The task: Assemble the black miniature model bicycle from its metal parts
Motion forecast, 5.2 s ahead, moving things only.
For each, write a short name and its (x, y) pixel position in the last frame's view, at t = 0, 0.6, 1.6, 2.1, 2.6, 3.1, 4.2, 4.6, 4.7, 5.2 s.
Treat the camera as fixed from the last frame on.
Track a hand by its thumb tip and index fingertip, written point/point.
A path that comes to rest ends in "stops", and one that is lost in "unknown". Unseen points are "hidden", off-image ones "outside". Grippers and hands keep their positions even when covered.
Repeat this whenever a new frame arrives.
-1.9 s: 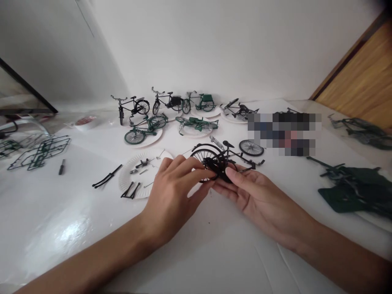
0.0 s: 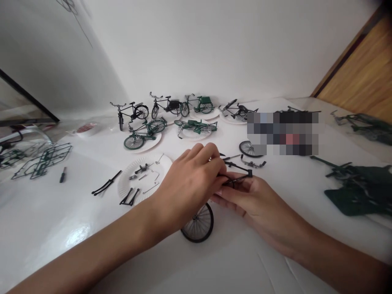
black miniature bicycle frame: (230, 171) (220, 171) (218, 172) (224, 167) (227, 164) (234, 163) (231, 165) (237, 158) (239, 157) (234, 160)
black spoked miniature wheel: (198, 221) (198, 221) (198, 221) (198, 221) (198, 221) (198, 221) (198, 221) (226, 230) (216, 215) (192, 207)
left hand: (224, 173)/(222, 176) (198, 170)/(198, 176) (200, 178)/(198, 186) (215, 182)/(211, 192) (212, 179)/(204, 188) (208, 177)/(202, 183) (204, 239)/(194, 201) (229, 251)/(233, 210) (215, 233)/(225, 199) (195, 172)/(191, 178)
right hand: (215, 183)/(211, 180) (215, 182)/(207, 173) (222, 179)/(212, 174) (225, 176)/(220, 173) (227, 178)/(218, 169) (230, 178)/(219, 166) (227, 181)/(225, 173) (233, 173)/(233, 170) (236, 169)/(236, 169) (234, 173)/(232, 169)

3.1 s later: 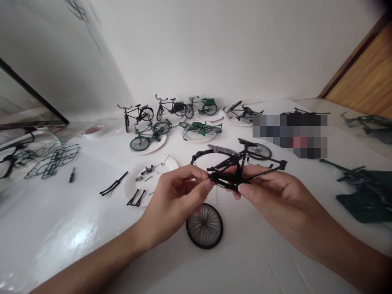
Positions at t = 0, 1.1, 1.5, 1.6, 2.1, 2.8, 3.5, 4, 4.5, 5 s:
black miniature bicycle frame: (241, 167) (237, 168) (243, 161) (245, 160) (240, 163) (233, 173) (242, 166) (244, 162) (235, 172) (228, 176)
black spoked miniature wheel: (205, 225) (205, 225) (233, 235) (223, 220) (199, 210) (199, 210) (195, 189) (200, 181) (208, 183) (205, 183)
left hand: (214, 181)/(208, 187) (210, 243)/(200, 204) (236, 257)/(239, 214) (221, 237)/(231, 203) (201, 176)/(196, 181) (200, 181)/(200, 181) (200, 187)/(196, 193) (201, 183)/(197, 191) (213, 193)/(201, 186) (223, 198)/(209, 180)
right hand: (237, 181)/(225, 170) (233, 185)/(231, 176) (240, 176)/(239, 173) (243, 173)/(242, 172) (240, 176)/(238, 172) (233, 184)/(232, 183) (239, 179)/(234, 176) (244, 178)/(241, 171) (234, 188)/(229, 180) (226, 188)/(221, 183)

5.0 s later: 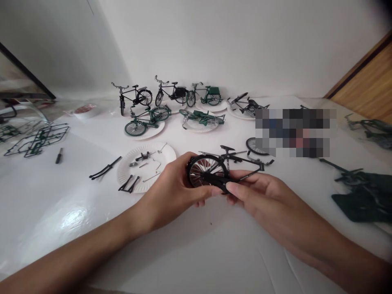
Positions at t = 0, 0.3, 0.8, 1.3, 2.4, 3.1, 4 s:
black miniature bicycle frame: (230, 167) (231, 167) (247, 157) (251, 163) (250, 170) (255, 177) (263, 189)
black spoked miniature wheel: (205, 173) (205, 172) (219, 155) (219, 154) (218, 160) (220, 172) (221, 183)
left hand: (223, 189)/(209, 171) (213, 181)/(210, 165) (219, 178)/(217, 175) (218, 171)/(211, 179) (200, 170)/(206, 168) (202, 186)/(215, 180) (202, 194)/(216, 189)
right hand: (227, 180)/(221, 174) (225, 180)/(219, 173) (239, 172)/(234, 166) (236, 176)/(226, 163) (235, 188)/(228, 171) (237, 188)/(234, 186) (239, 188)/(241, 185)

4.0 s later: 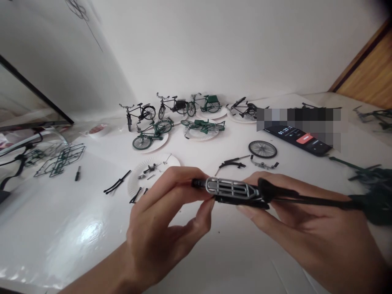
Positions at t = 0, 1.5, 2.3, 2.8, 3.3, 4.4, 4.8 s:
black miniature bicycle frame: (260, 196) (236, 175) (258, 154) (248, 161) (246, 164) stops
black spoked miniature wheel: (220, 192) (218, 185) (235, 162) (228, 170) (225, 171) (227, 178) (227, 179)
left hand: (204, 203)/(215, 198) (222, 183)/(218, 182) (192, 178)/(199, 180) (205, 157)/(208, 162) (205, 161)/(206, 167) (200, 177)/(204, 182) (200, 177)/(201, 181)
right hand: (238, 196)/(240, 193) (229, 186)/(232, 189) (244, 167)/(256, 177) (238, 172)/(244, 180) (235, 177)/(239, 178) (238, 180)/(245, 186) (237, 181)/(241, 184)

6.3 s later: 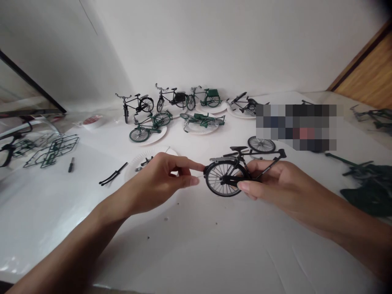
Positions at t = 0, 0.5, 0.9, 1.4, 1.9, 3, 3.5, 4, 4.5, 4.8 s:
black spoked miniature wheel: (224, 179) (223, 179) (222, 182) (223, 179) (225, 174) (223, 175) (231, 168) stops
left hand: (200, 178)/(205, 170) (198, 177)/(203, 173) (200, 180)/(202, 178) (189, 170)/(190, 167) (147, 170)/(151, 169) (174, 161)/(183, 163) (217, 164)/(222, 172) (219, 167)/(218, 172) (218, 165)/(210, 173) (219, 165)/(210, 176)
right hand: (234, 181)/(234, 180) (234, 181)/(236, 182) (234, 185)/(233, 185) (234, 182)/(237, 184) (234, 177)/(241, 179) (232, 179)/(236, 179) (242, 176)/(243, 175) stops

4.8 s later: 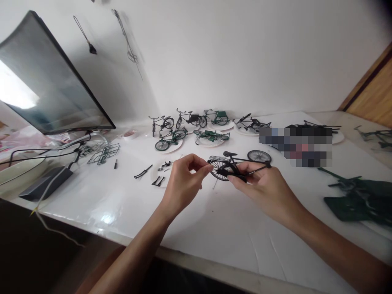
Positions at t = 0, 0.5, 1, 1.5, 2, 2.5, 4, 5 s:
black miniature bicycle frame: (233, 166) (234, 165) (232, 166) (233, 171) (228, 175) (226, 181) (226, 180) (235, 165)
black spoked miniature wheel: (222, 169) (221, 168) (221, 170) (219, 177) (216, 185) (215, 192) (216, 191) (222, 172)
left hand: (213, 165)/(208, 172) (215, 165)/(209, 173) (218, 167)/(210, 175) (210, 164)/(205, 174) (205, 179)/(208, 180) (209, 185)/(209, 186) (207, 190)/(213, 188) (143, 169)/(148, 169)
right hand: (229, 175)/(230, 176) (229, 175)/(231, 177) (228, 177)/(232, 179) (226, 180)/(229, 182) (224, 187)/(228, 188) (222, 190)/(230, 193) (223, 190)/(227, 193) (230, 170)/(234, 173)

